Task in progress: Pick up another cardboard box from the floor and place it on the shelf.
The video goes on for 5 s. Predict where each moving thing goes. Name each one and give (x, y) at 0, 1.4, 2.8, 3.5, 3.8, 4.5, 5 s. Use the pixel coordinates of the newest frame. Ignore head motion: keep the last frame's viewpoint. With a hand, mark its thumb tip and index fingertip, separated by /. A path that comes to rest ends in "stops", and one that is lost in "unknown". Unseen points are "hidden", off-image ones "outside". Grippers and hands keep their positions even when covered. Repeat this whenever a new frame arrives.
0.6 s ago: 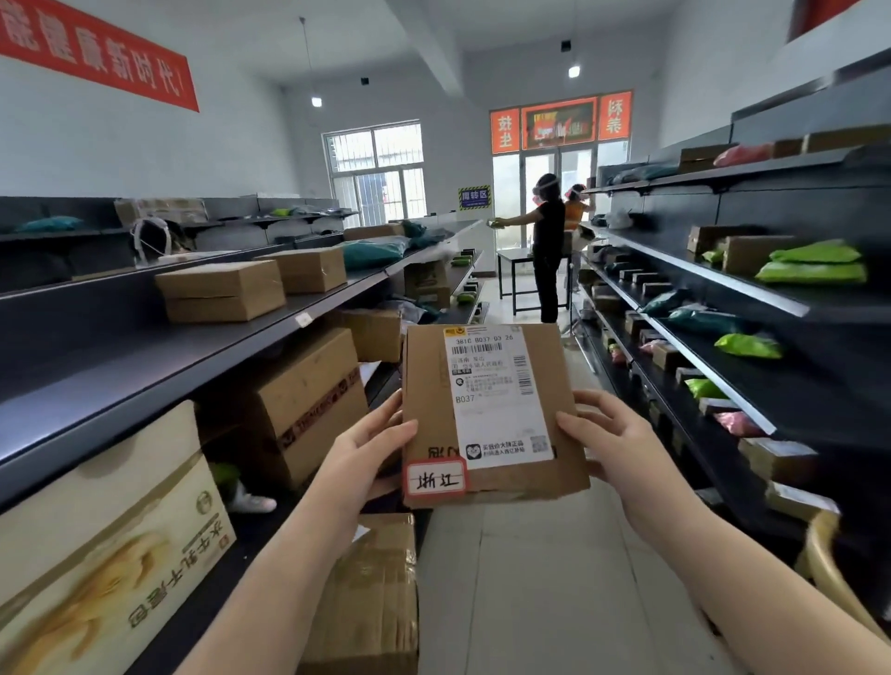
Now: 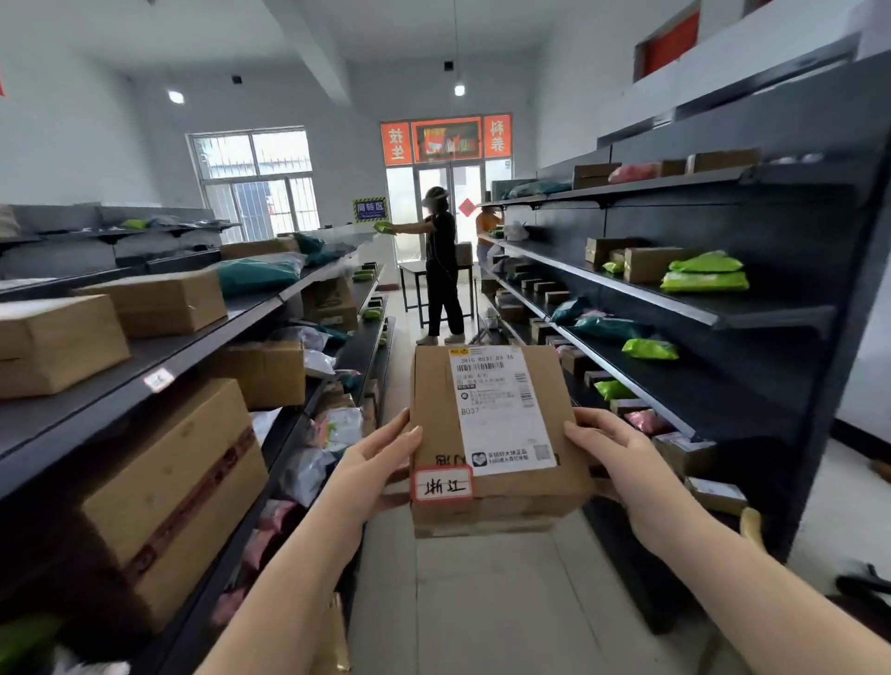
brown cardboard box with white shipping label and red-bordered sticker: (497, 437) (490, 314) (479, 264) (463, 255) (459, 253) (461, 247) (459, 243)
left hand: (422, 432)/(413, 406) (472, 337)/(455, 306) (469, 273)/(460, 259) (452, 261)/(449, 251) (450, 259)/(448, 248) (452, 251)/(450, 243) (450, 247)/(452, 239)
right hand: (561, 424)/(552, 408) (505, 321)/(516, 295) (486, 268)/(494, 254) (469, 261)/(476, 248) (464, 256)/(472, 245) (464, 250)/(472, 241) (463, 248)/(471, 239)

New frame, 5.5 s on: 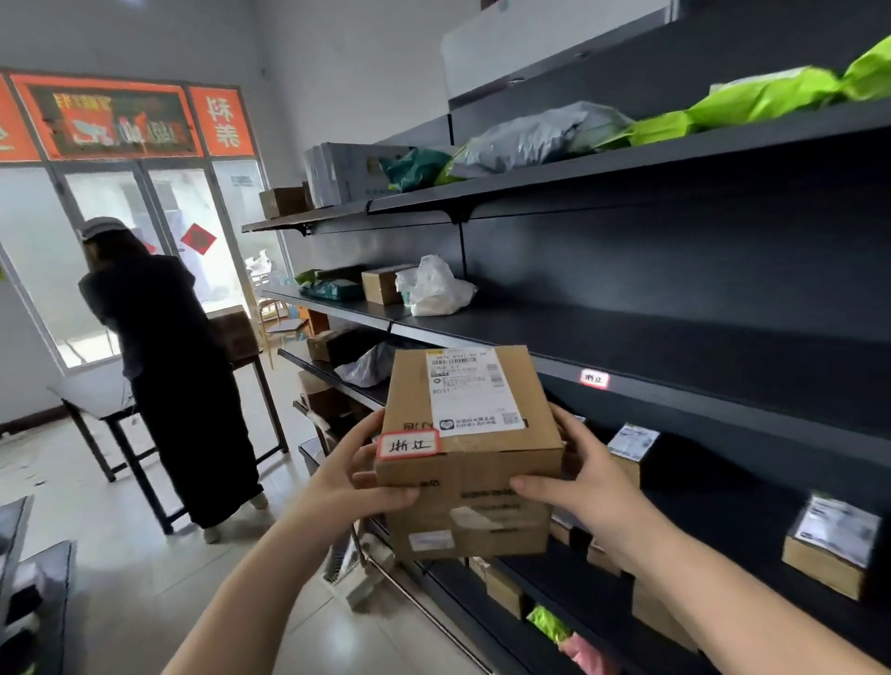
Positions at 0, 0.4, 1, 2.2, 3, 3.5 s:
brown cardboard box with white shipping label and red-bordered sticker: (466, 450) (500, 355) (565, 305) (614, 309) (630, 298) (635, 297)
left hand: (419, 496)/(394, 409) (456, 382)/(454, 326) (529, 316)/(536, 275) (584, 302)/(596, 284) (603, 286)/(610, 276) (605, 291)/(612, 279)
right hand: (504, 491)/(527, 397) (521, 376)/(550, 322) (583, 318)/(619, 278) (631, 315)/(666, 287) (649, 299)/(686, 277) (653, 299)/(688, 277)

